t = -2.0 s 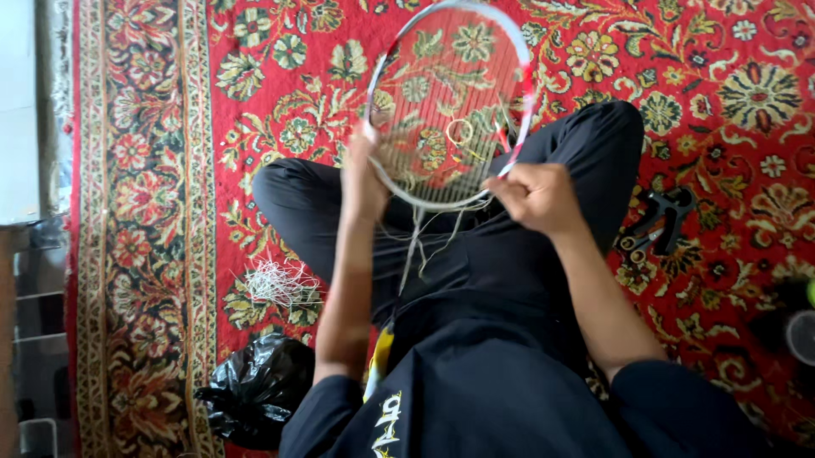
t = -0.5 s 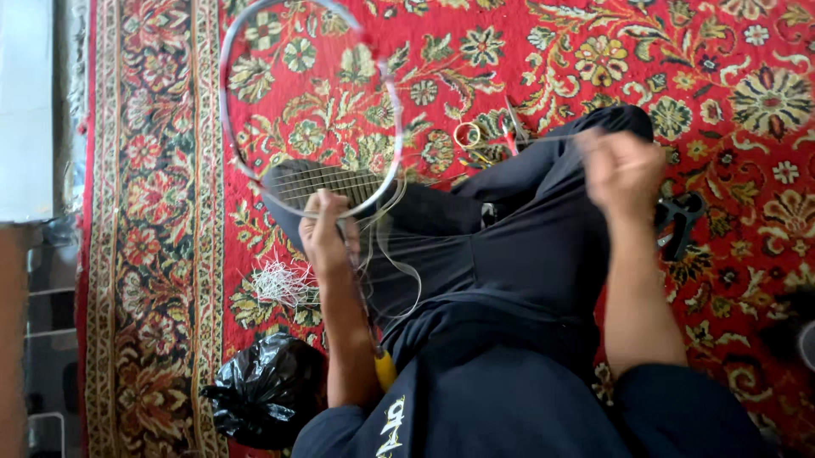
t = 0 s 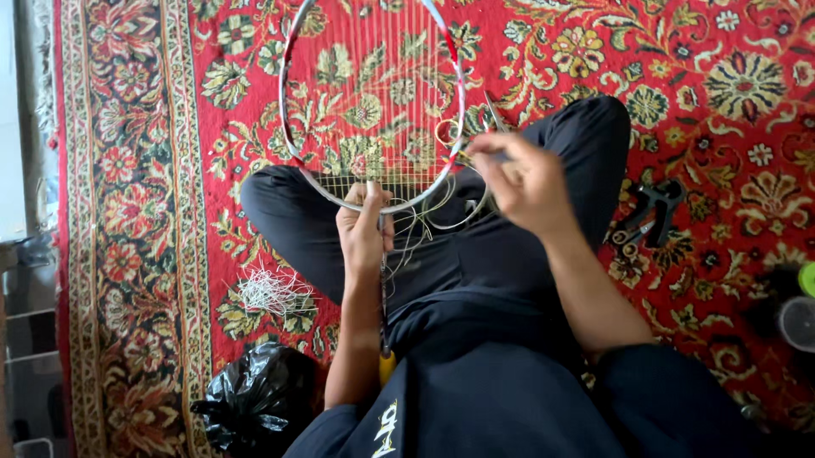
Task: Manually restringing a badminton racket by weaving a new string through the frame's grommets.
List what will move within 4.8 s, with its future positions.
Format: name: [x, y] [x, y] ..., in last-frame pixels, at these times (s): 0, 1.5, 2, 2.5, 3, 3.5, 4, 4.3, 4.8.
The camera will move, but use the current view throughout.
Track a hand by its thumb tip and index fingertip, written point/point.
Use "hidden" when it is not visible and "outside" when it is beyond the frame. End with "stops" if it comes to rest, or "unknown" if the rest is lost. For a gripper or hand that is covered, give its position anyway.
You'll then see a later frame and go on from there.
red and white badminton racket: [371, 108] [383, 115] [343, 120] [370, 121] [378, 129] [371, 128] [304, 139] [310, 134] [391, 125]
pale yellow racket string: [433, 216] [437, 224] [406, 237] [438, 242] [465, 227] [459, 197] [464, 233] [470, 179] [456, 178]
left hand: [371, 186]/[386, 198] [380, 189]/[397, 199] [351, 193]/[367, 201] [371, 193]/[387, 201] [378, 201]/[390, 213] [375, 197]/[386, 216] [319, 207]/[332, 222] [333, 202]/[349, 217] [384, 195]/[399, 208]
right hand: [474, 162]/[469, 149] [455, 168]/[457, 181] [517, 144]/[531, 157] [470, 169]/[468, 156] [486, 175]/[500, 180] [499, 153]/[489, 136] [512, 149]/[532, 185] [542, 126]/[534, 102] [464, 174]/[485, 192]

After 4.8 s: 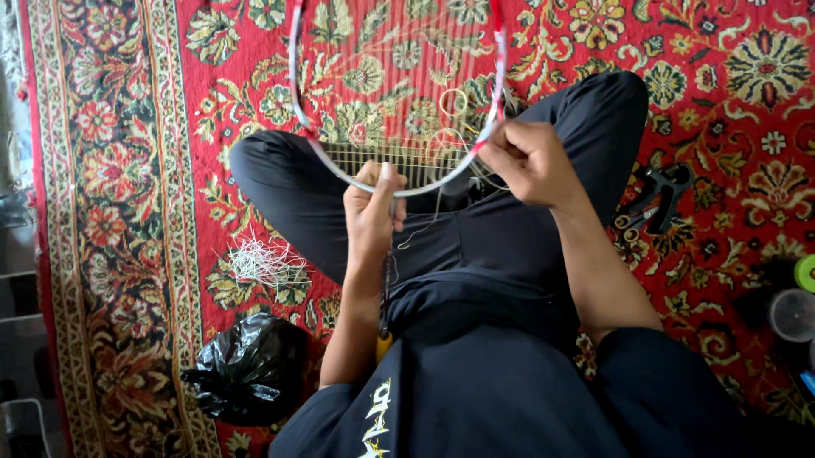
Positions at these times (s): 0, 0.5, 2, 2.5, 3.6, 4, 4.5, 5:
red and white badminton racket: [397, 89] [360, 92] [408, 94] [409, 99] [422, 103] [429, 105] [428, 112] [433, 122]
pale yellow racket string: [465, 153] [498, 129] [460, 151] [480, 174] [466, 156] [470, 157] [462, 163] [470, 141]
left hand: [386, 168]/[402, 182] [359, 167]/[378, 183] [437, 206]/[414, 168] [396, 184]/[412, 182] [404, 190]/[418, 187] [418, 199]/[430, 193] [415, 202]/[425, 203] [428, 218]/[436, 214]
right hand: [474, 148]/[496, 170] [542, 117]/[558, 89] [444, 204]/[445, 208] [497, 156]/[499, 166] [495, 163]/[502, 139] [483, 160]/[496, 130] [480, 158]/[479, 133] [491, 91]/[499, 41]

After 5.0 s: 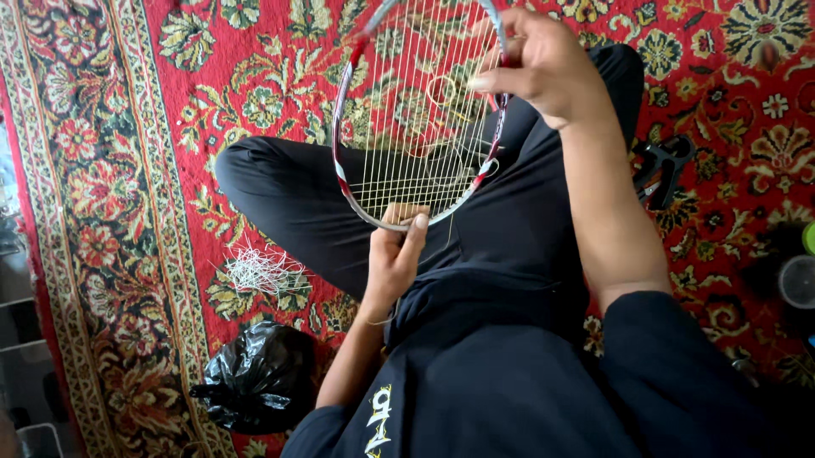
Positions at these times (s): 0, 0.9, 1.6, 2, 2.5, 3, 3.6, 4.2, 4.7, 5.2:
red and white badminton racket: [419, 117] [431, 118] [446, 120] [451, 121] [455, 123] [459, 126] [455, 134] [466, 132] [459, 116] [464, 114]
pale yellow racket string: [458, 134] [468, 129] [482, 146] [487, 147] [482, 150] [481, 144] [470, 148] [474, 156] [428, 168] [409, 183]
left hand: [421, 218]/[430, 212] [426, 218]/[437, 216] [432, 221]/[441, 222] [436, 222]/[444, 224] [440, 220]/[448, 226] [441, 220]/[446, 236] [415, 143]/[377, 105] [398, 176]/[402, 145] [396, 175]/[383, 144] [401, 180]/[390, 146]
right hand: [476, 80]/[481, 26] [472, 54]/outside [470, 37]/outside [463, 33]/outside [454, 30]/[439, 3] [441, 38]/[426, 18] [431, 82]/[406, 52] [425, 56]/[423, 52] [412, 147]/[400, 142] [400, 154]/[406, 160]

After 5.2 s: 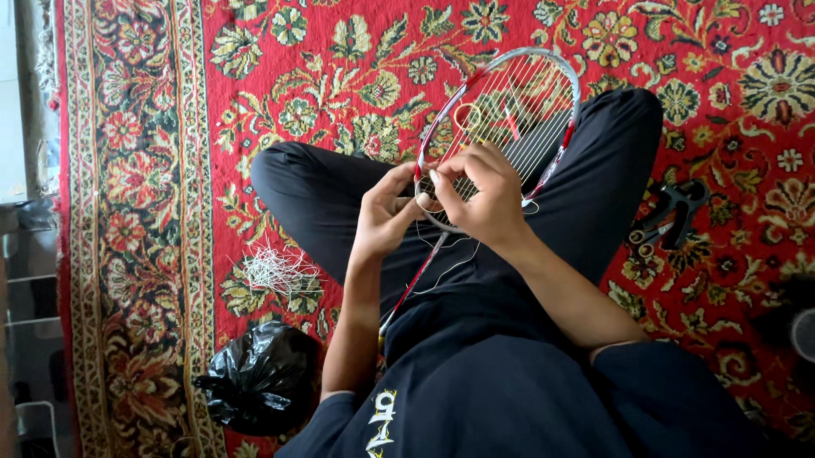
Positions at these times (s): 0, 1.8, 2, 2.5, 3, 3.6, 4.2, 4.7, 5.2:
red and white badminton racket: [494, 140] [326, 137] [362, 138] [392, 144] [393, 142] [392, 143] stops
pale yellow racket string: [439, 197] [463, 190] [490, 183] [418, 215] stops
left hand: [429, 195]/[422, 163] [254, 141]/[278, 151] [272, 138]/[297, 148] [303, 134]/[327, 146] [302, 133]/[327, 145] [301, 134]/[327, 146] [307, 133]/[332, 147] stops
right hand: [434, 170]/[439, 175] [705, 149]/[707, 147] [572, 163]/[576, 147] [523, 192]/[520, 197] [483, 212]/[483, 210] [479, 216]/[478, 213] [481, 219]/[483, 216] [480, 222]/[482, 219] [487, 221]/[491, 209]

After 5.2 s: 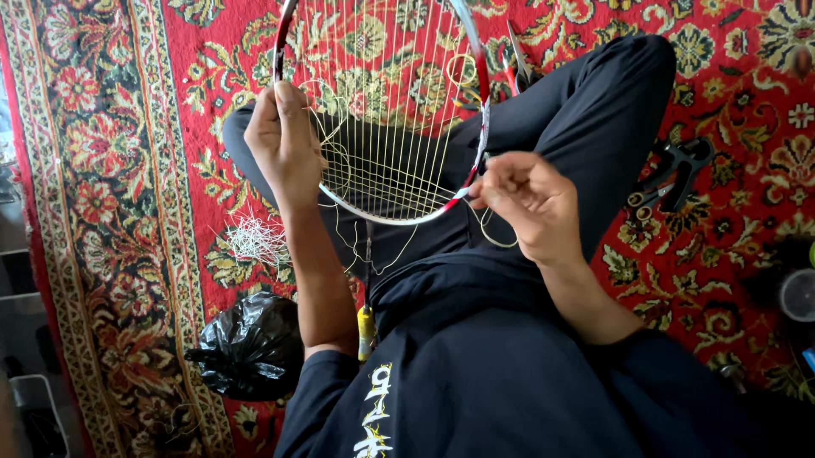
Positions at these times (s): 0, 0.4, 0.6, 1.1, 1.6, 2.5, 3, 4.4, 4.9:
red and white badminton racket: [382, 108] [391, 104] [391, 103] [396, 105] [422, 107] [450, 112] [451, 145] [469, 148] [470, 151]
pale yellow racket string: [414, 188] [424, 185] [425, 184] [420, 185] [421, 185] [421, 164] [433, 184] [446, 191] [448, 192]
left hand: [281, 91]/[305, 111] [296, 84]/[318, 105] [293, 84]/[319, 104] [290, 90]/[320, 106] [316, 109]/[337, 123] [352, 109]/[350, 73] [365, 139]/[366, 109] [387, 135]/[385, 105] [389, 139]/[386, 107]
right hand: [485, 191]/[489, 177] [482, 202]/[505, 177] [483, 201]/[504, 175] [485, 190]/[519, 143] [482, 174]/[500, 145] [493, 152]/[494, 99] [510, 109]/[511, 64] [501, 73]/[498, 29] [483, 69]/[479, 34]

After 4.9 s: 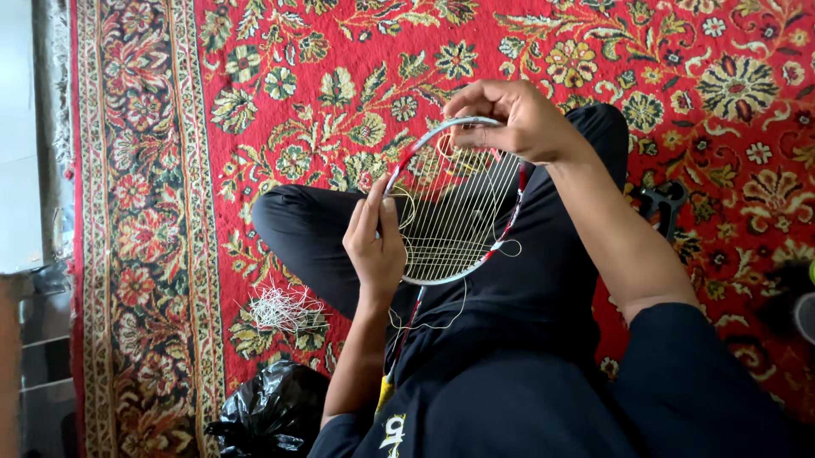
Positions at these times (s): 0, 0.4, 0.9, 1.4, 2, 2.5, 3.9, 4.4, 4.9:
red and white badminton racket: [453, 204] [453, 202] [460, 201] [465, 191] [462, 169] [469, 174] [392, 154] [363, 152] [384, 169]
pale yellow racket string: [439, 239] [435, 238] [438, 240] [423, 254] [413, 258] [408, 264] [429, 267] [423, 250] [438, 253]
left hand: [387, 201]/[383, 176] [390, 200]/[386, 175] [408, 179]/[398, 157] [403, 188]/[394, 159] [407, 228]/[391, 191] [411, 237]/[399, 202] [307, 135]/[319, 158] [279, 139]/[297, 169] [308, 146]/[324, 178]
right hand: [455, 141]/[448, 118] [446, 143]/[436, 118] [441, 153]/[417, 131] [423, 131]/[422, 128] [421, 199]/[412, 193] [411, 208]/[416, 213] [546, 161]/[540, 164] [454, 199]/[447, 187] [461, 193]/[459, 197]

